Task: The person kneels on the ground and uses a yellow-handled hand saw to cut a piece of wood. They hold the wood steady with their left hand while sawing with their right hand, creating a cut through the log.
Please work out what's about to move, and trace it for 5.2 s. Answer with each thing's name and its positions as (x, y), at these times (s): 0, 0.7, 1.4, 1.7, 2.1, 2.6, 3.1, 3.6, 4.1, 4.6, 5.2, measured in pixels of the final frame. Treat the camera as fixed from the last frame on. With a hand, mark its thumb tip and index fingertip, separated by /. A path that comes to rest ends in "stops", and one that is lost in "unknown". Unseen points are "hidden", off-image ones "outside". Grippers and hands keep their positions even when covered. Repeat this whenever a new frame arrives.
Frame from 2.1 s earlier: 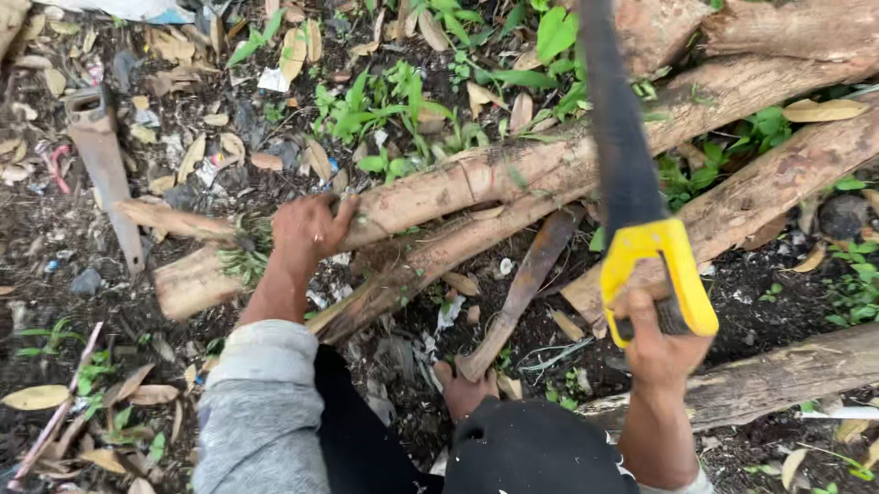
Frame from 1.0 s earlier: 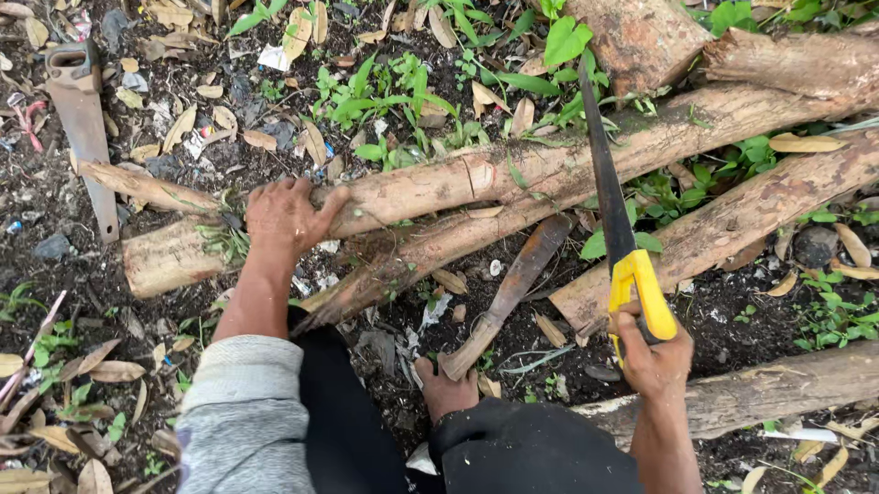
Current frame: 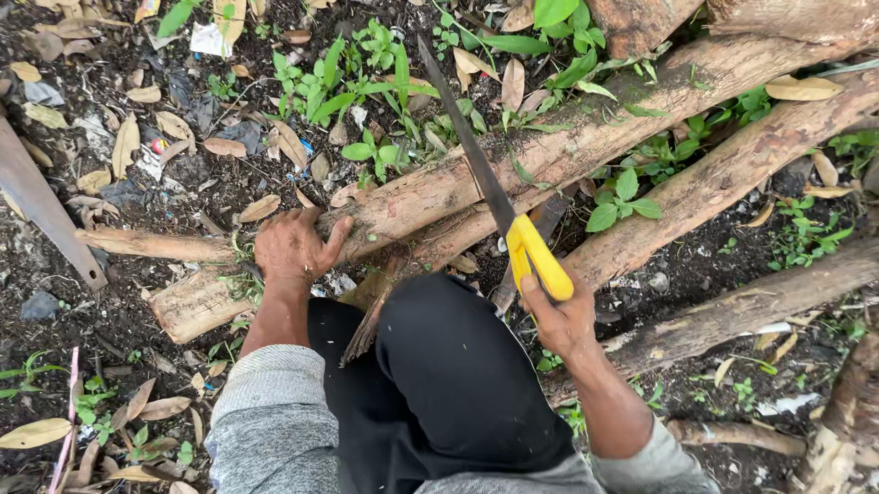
yellow-handled hand saw: (496, 195) (531, 280) (462, 146) (481, 189) (520, 261) (506, 231) (482, 189) (473, 163) (465, 152) (458, 173) (484, 202)
right hand: (533, 296)/(532, 294) (557, 346)/(561, 326) (494, 247)/(499, 247) (510, 273)/(519, 261) (540, 316)/(545, 297) (527, 296)/(535, 287) (512, 263)/(517, 265) (506, 241)/(517, 245) (495, 224)/(513, 225) (481, 255)/(487, 259) (513, 285)/(521, 281)

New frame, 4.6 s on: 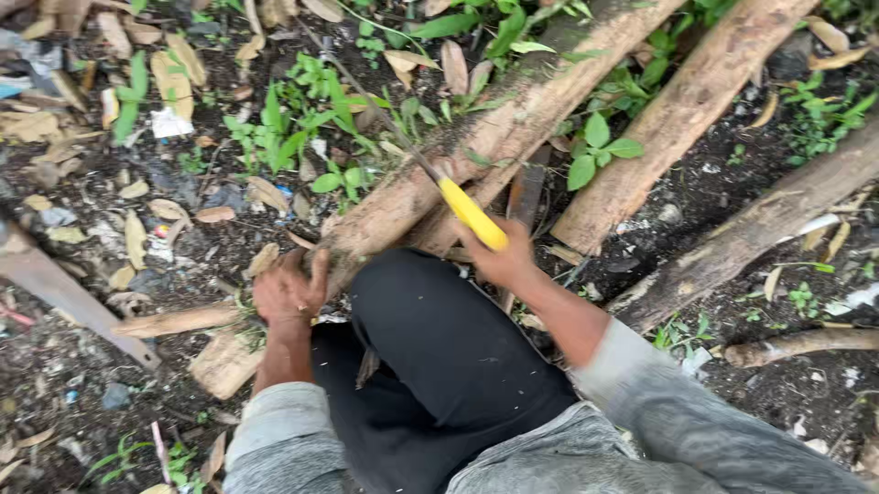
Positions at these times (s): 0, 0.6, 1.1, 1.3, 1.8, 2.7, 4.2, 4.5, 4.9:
yellow-handled hand saw: (426, 167) (461, 187) (486, 202) (480, 189) (470, 178) (524, 232) (491, 207) (511, 229) (445, 152)
left hand: (326, 254)/(304, 250) (324, 247)/(309, 248) (324, 237)/(312, 243) (325, 235)/(309, 238) (324, 232)/(309, 236) (320, 224)/(306, 229) (321, 220)/(302, 223) (315, 224)/(298, 226) (314, 227)/(296, 228)
right hand: (472, 240)/(481, 241) (512, 260)/(521, 252) (528, 266)/(534, 264) (526, 254)/(542, 241) (516, 253)/(520, 236) (559, 273)/(557, 253) (523, 264)/(529, 242) (526, 254)/(526, 236) (498, 235)/(505, 223)

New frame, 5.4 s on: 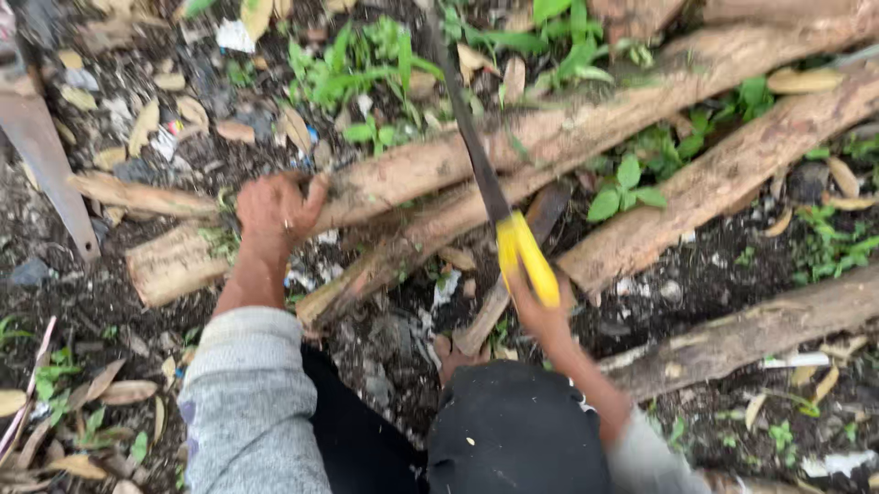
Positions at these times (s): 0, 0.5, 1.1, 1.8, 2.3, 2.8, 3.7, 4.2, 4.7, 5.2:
yellow-handled hand saw: (489, 185) (490, 195) (499, 194) (584, 208) (579, 210) (615, 222) (505, 168) (516, 147) (490, 148) (486, 157)
left hand: (331, 172)/(309, 177) (331, 175)/(310, 178) (330, 170)/(309, 175) (424, 148)/(397, 140) (340, 138)/(303, 169) (346, 211)/(289, 196) (318, 187)/(279, 190) (317, 187)/(277, 186) (316, 187)/(278, 179) (316, 189)/(278, 179)
right hand: (509, 266)/(525, 254) (494, 240)/(512, 226) (527, 274)/(534, 268) (541, 308)/(562, 308) (543, 321)/(568, 306) (609, 318)/(619, 312) (526, 259)/(526, 236) (541, 236)/(537, 239) (519, 226)/(517, 229) (514, 230)/(513, 235)

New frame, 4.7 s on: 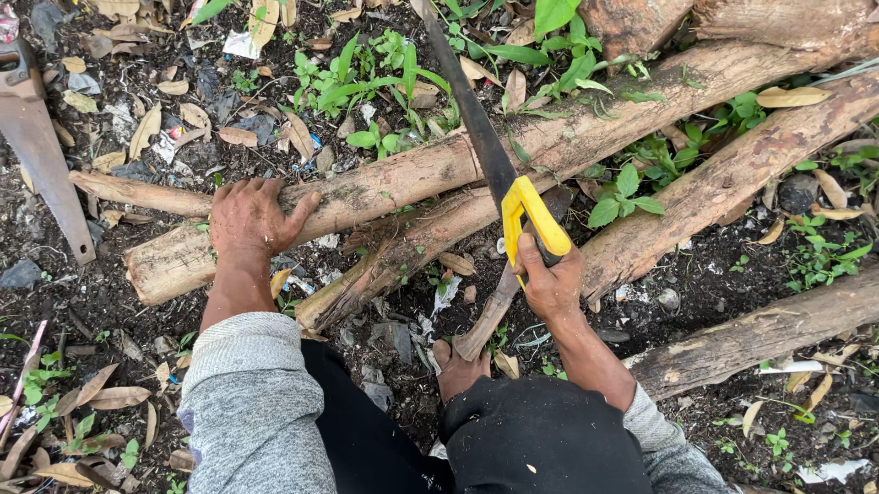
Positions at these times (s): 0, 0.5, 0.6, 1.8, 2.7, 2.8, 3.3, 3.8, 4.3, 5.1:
yellow-handled hand saw: (493, 158) (488, 166) (487, 164) (519, 261) (506, 234) (527, 292) (501, 295) (476, 268) (483, 254) (502, 265)
left hand: (320, 194)/(280, 185) (320, 196)/(280, 185) (319, 196)/(280, 188) (319, 193)/(283, 197) (315, 198)/(277, 197) (315, 198)/(277, 197) (298, 199)/(264, 182) (304, 197)/(280, 169) (307, 192)/(276, 172) (308, 203)/(272, 190)
right hand: (521, 234)/(518, 238) (515, 239)/(514, 244) (517, 246)/(516, 252) (519, 269)/(529, 249) (518, 277)/(523, 269) (515, 286)/(517, 274) (506, 338)/(505, 333) (487, 334)/(487, 323) (484, 318)/(489, 298) (512, 311)/(514, 295)

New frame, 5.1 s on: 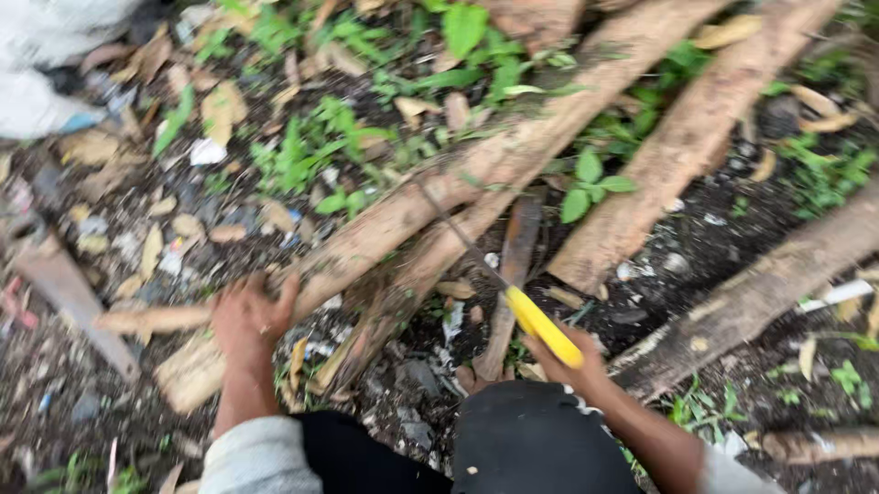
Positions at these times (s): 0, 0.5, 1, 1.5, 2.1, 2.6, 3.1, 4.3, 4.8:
yellow-handled hand saw: (494, 277) (497, 266) (517, 287) (510, 284) (435, 181) (427, 169) (502, 267) (430, 172) (459, 204)
left hand: (297, 277)/(264, 274) (301, 267)/(273, 277) (302, 265)/(274, 275) (302, 264)/(272, 271) (301, 267)/(273, 278) (339, 308)/(294, 247) (321, 304)/(283, 264) (320, 307)/(281, 266) (318, 253)/(287, 269)
right hand: (516, 320)/(515, 302) (508, 295)/(513, 281) (504, 279)/(507, 262) (497, 273)/(504, 257) (479, 255)/(485, 243) (463, 238)/(474, 241) (509, 293)/(510, 284) (467, 238)/(474, 246) (491, 238)/(497, 236)

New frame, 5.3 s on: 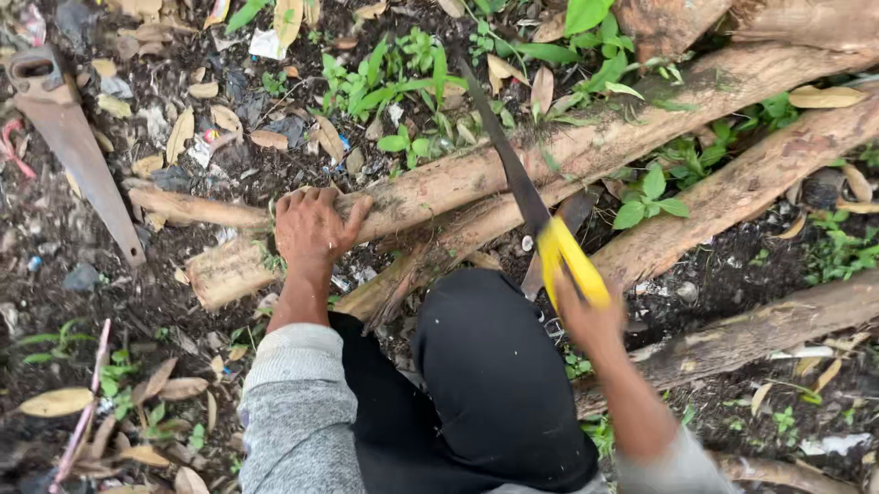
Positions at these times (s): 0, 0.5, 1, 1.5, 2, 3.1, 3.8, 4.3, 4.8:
yellow-handled hand saw: (529, 203) (529, 214) (518, 194) (510, 179) (496, 170) (508, 182) (545, 261) (631, 282) (622, 287)
left hand: (368, 200)/(334, 207) (367, 205)/(333, 209) (368, 210)/(336, 209) (366, 211)/(335, 211) (363, 215)/(330, 209) (365, 219)/(336, 213) (367, 211)/(337, 212) (354, 203)/(325, 195) (557, 168)/(532, 110)
right hand: (551, 261)/(564, 250) (549, 282)/(558, 267) (538, 264)/(553, 254) (531, 244)/(538, 238) (522, 246)/(559, 249) (535, 257)/(563, 256) (559, 321)/(562, 307) (643, 363)/(643, 365) (631, 377)/(631, 372)

